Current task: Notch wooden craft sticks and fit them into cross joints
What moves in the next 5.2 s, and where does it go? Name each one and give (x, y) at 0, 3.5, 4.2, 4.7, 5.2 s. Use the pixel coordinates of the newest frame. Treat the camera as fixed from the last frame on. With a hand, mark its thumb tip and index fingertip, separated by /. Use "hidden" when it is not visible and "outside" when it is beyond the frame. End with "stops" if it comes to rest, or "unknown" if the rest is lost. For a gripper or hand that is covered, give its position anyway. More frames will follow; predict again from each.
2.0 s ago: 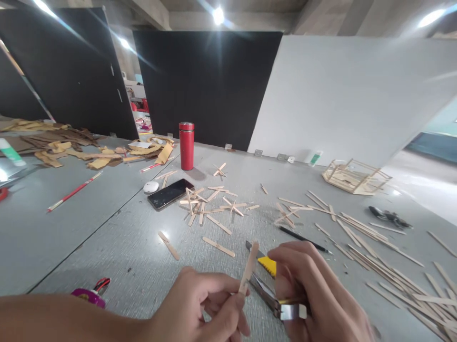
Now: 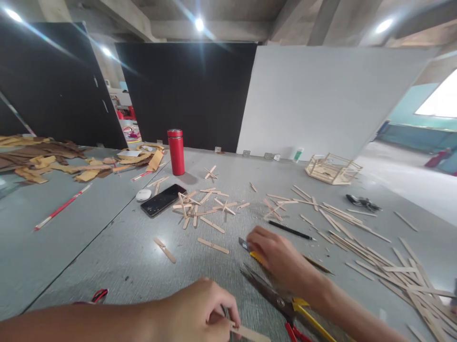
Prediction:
notched wooden craft stick: (213, 246) (232, 287) (234, 295) (240, 310) (236, 288)
yellow utility knife: (258, 257) (268, 267) (275, 264) stops
left hand: (230, 333)/(238, 341) (227, 286)/(225, 299) (223, 299)/(225, 313) (235, 313)/(231, 320) (241, 273)/(232, 300)
right hand: (254, 241)/(250, 251) (286, 285)/(267, 269) (246, 293)/(246, 311) unknown

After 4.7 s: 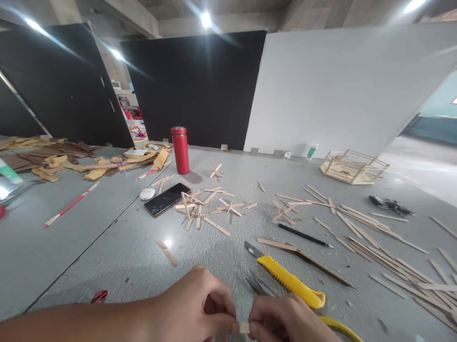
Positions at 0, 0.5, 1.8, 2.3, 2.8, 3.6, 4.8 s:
notched wooden craft stick: (243, 328) (240, 302) (227, 341) (238, 302) (245, 298) (208, 234) (215, 235)
yellow utility knife: (285, 276) (285, 276) (285, 276) (285, 276) (285, 276) (285, 276) (259, 341)
left hand: (238, 329)/(233, 337) (245, 286)/(235, 315) (248, 314)/(230, 339) (237, 278)/(232, 307) (241, 302)/(231, 314) (217, 269)/(219, 269) (205, 243)/(203, 251)

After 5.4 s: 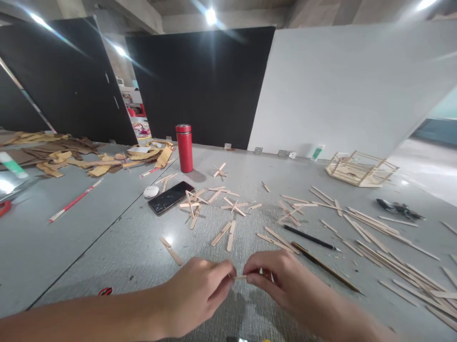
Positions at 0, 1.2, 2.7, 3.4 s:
notched wooden craft stick: (241, 276) (244, 246) (235, 242) (239, 253)
left hand: (232, 280)/(235, 289) (226, 249)/(226, 250) (225, 252)/(234, 262) (231, 261)/(234, 280)

